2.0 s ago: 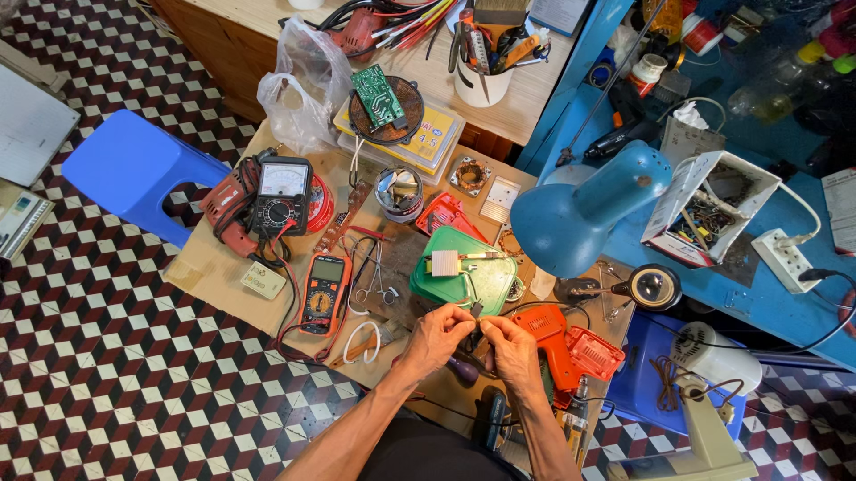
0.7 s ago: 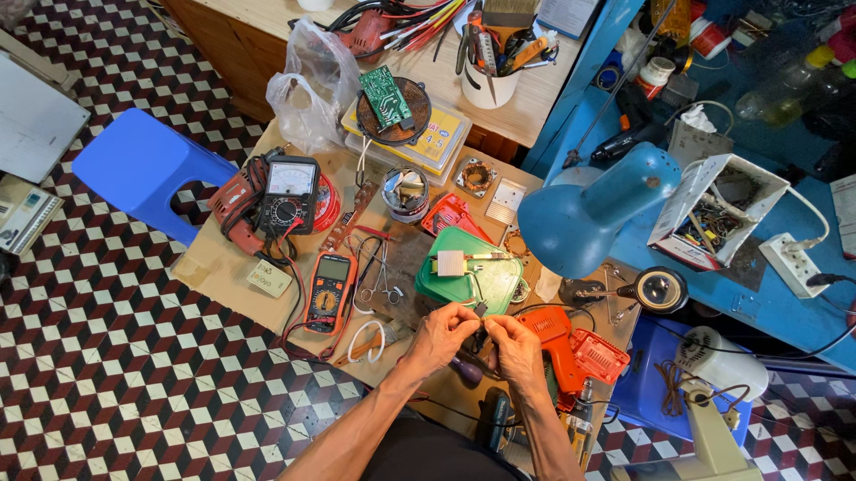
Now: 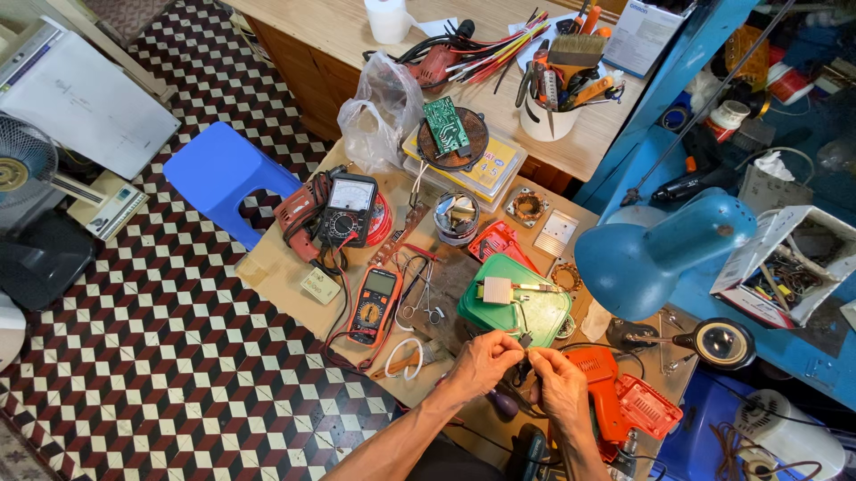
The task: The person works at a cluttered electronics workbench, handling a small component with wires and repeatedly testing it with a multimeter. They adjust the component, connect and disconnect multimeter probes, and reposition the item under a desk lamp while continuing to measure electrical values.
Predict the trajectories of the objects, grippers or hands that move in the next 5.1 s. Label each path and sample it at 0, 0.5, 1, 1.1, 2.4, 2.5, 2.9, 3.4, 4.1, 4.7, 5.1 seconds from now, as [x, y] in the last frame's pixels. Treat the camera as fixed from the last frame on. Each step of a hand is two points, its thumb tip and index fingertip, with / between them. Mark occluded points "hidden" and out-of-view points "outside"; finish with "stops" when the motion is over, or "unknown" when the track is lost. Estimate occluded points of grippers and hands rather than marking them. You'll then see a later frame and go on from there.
small transformer assembly with copper prongs and wired switch: [499, 290] [499, 290] [499, 290] [499, 290] [499, 290] [499, 290] [499, 290] [499, 290] [493, 281] [502, 266] [515, 263]
red multimeter probe: hidden hidden hidden hidden hidden hidden hidden [422, 389] [442, 356] stops
left hand: [519, 354]/[517, 352] [517, 352]/[514, 350] [516, 352]/[513, 351] [516, 352]/[513, 351] [513, 355]/[512, 352] [513, 354]/[511, 351] [511, 356]/[511, 350] [432, 334]/[423, 317] [491, 315]/[494, 282] [489, 309]/[495, 278] [497, 308]/[497, 278]
right hand: [533, 354]/[525, 355] [533, 356]/[524, 355] [532, 355]/[524, 353] [532, 356]/[525, 353] [530, 356]/[520, 356] [530, 356]/[520, 357] [530, 359]/[519, 360] [480, 402]/[482, 400] [479, 409]/[492, 406] [520, 348]/[526, 345] [543, 322]/[536, 321]

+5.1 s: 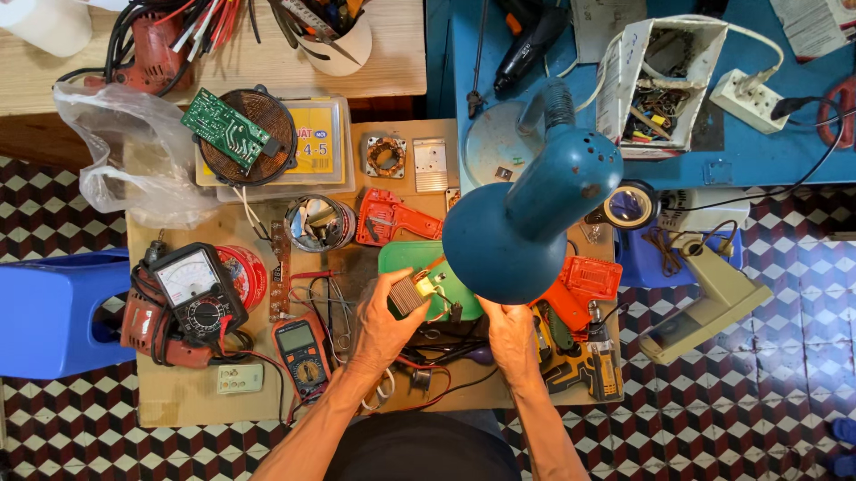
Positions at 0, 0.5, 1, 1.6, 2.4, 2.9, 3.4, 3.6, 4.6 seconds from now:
left hand: [428, 304]/[408, 271] [431, 303]/[411, 272] [432, 303]/[410, 271] [434, 305]/[416, 273] [434, 308]/[415, 274] [428, 307]/[417, 276] [436, 310]/[425, 274] stops
right hand: [481, 289]/[473, 285] [460, 293]/[450, 280] [444, 310]/[440, 309] [447, 312]/[445, 304] [444, 316]/[443, 313] [446, 315]/[446, 306] [463, 301]/[473, 289] [446, 299]/[454, 285] [441, 293]/[445, 288]

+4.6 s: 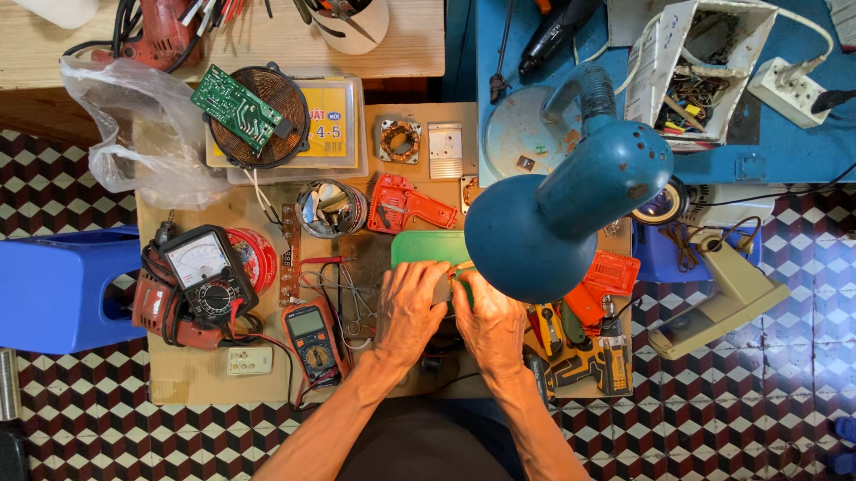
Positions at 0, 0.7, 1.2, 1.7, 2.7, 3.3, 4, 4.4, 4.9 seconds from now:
right hand: [457, 281]/[462, 277] [460, 286]/[463, 281] [457, 283]/[461, 283] [461, 286]/[463, 284] [456, 293]/[454, 286] [484, 286]/[483, 273] [475, 281]/[471, 265] [476, 283]/[464, 269] [482, 295]/[472, 278]

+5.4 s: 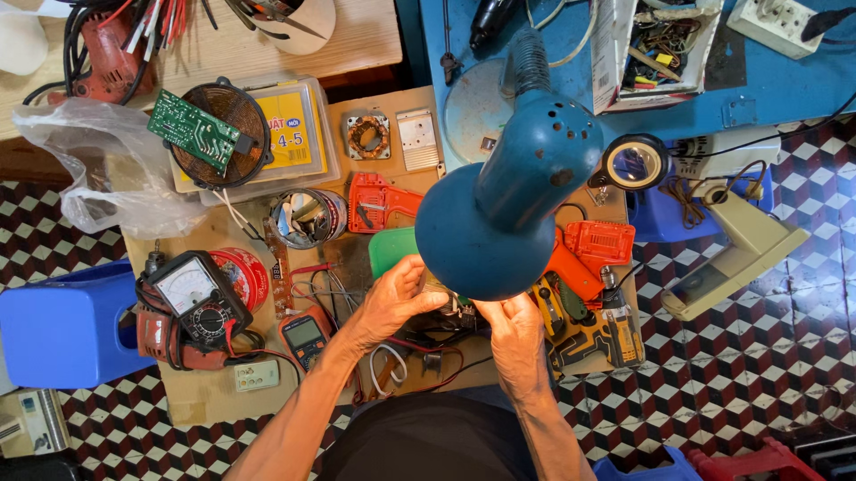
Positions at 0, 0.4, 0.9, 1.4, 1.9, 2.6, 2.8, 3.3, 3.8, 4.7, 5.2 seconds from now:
small transformer assembly with copper prongs and wired switch: [435, 287] [439, 290] [446, 299] [448, 303] [444, 305] [440, 297] [439, 296] [438, 296] [437, 299] [433, 319] [430, 322]
left hand: [443, 297]/[445, 260] [446, 293]/[450, 251] [447, 288]/[450, 246] [443, 288]/[456, 254] [435, 284]/[449, 260] [440, 296]/[445, 266] [445, 304]/[446, 269] [448, 314]/[444, 274] [444, 314]/[445, 276] [433, 325]/[445, 296] [430, 332]/[439, 299]
right hand: [478, 291]/[468, 279] [482, 288]/[474, 276] [481, 291]/[474, 278] [480, 292]/[474, 277] [470, 290]/[465, 284] [475, 292]/[468, 295] [474, 282]/[466, 283] [457, 287]/[458, 283] [461, 288]/[457, 285] [468, 272]/[462, 270] [463, 274]/[457, 276]

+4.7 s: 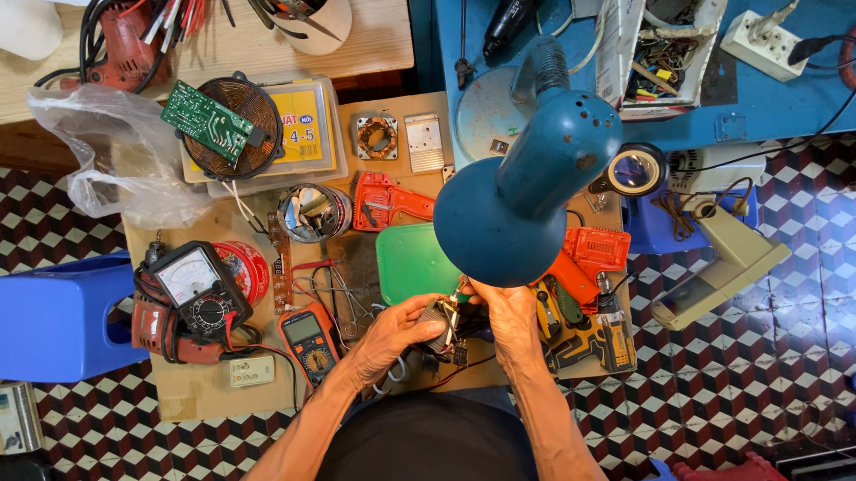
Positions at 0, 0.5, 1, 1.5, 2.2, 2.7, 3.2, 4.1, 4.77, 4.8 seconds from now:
small transformer assembly with copper prongs and wired switch: [437, 319] [434, 323] [430, 326] [428, 326] [427, 323] [423, 309] [437, 302] [463, 293] [500, 294] [500, 294]
left hand: [439, 324]/[448, 298] [436, 331]/[443, 300] [433, 336]/[441, 303] [430, 336]/[439, 303] [429, 337]/[436, 298] [436, 331]/[432, 284] [430, 319]/[441, 277] [490, 311]/[471, 267] [528, 315]/[494, 274] [529, 313]/[493, 273]
right hand: [472, 274]/[466, 273] [469, 276]/[462, 278] [477, 272]/[469, 265] [478, 271]/[467, 266] [478, 272]/[468, 264] [488, 283]/[477, 270] [475, 286]/[464, 276] [516, 281]/[505, 265] [527, 280]/[505, 268] [526, 281]/[505, 268]

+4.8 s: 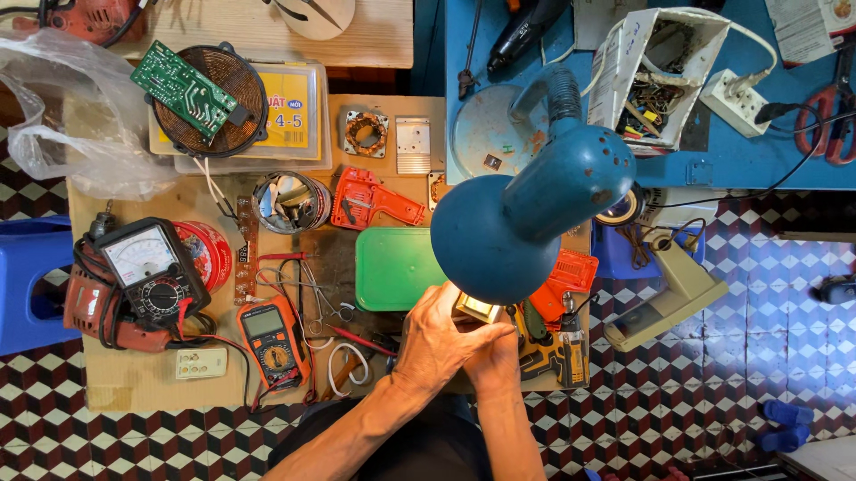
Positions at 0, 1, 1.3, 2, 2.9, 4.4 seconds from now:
small transformer assembly with copper prongs and wired switch: [475, 307] [475, 308] [465, 311] [408, 290] [398, 301] [393, 312]
left hand: [507, 329]/[475, 287] [488, 325]/[465, 283] [473, 327]/[450, 280] [400, 297]/[389, 273] [378, 284]/[390, 297] [371, 295]/[388, 317]
right hand: [497, 297]/[478, 282] [510, 300]/[489, 282] [509, 299]/[491, 281] [451, 287]/[437, 284] [485, 276]/[466, 268] [490, 270]/[476, 266]

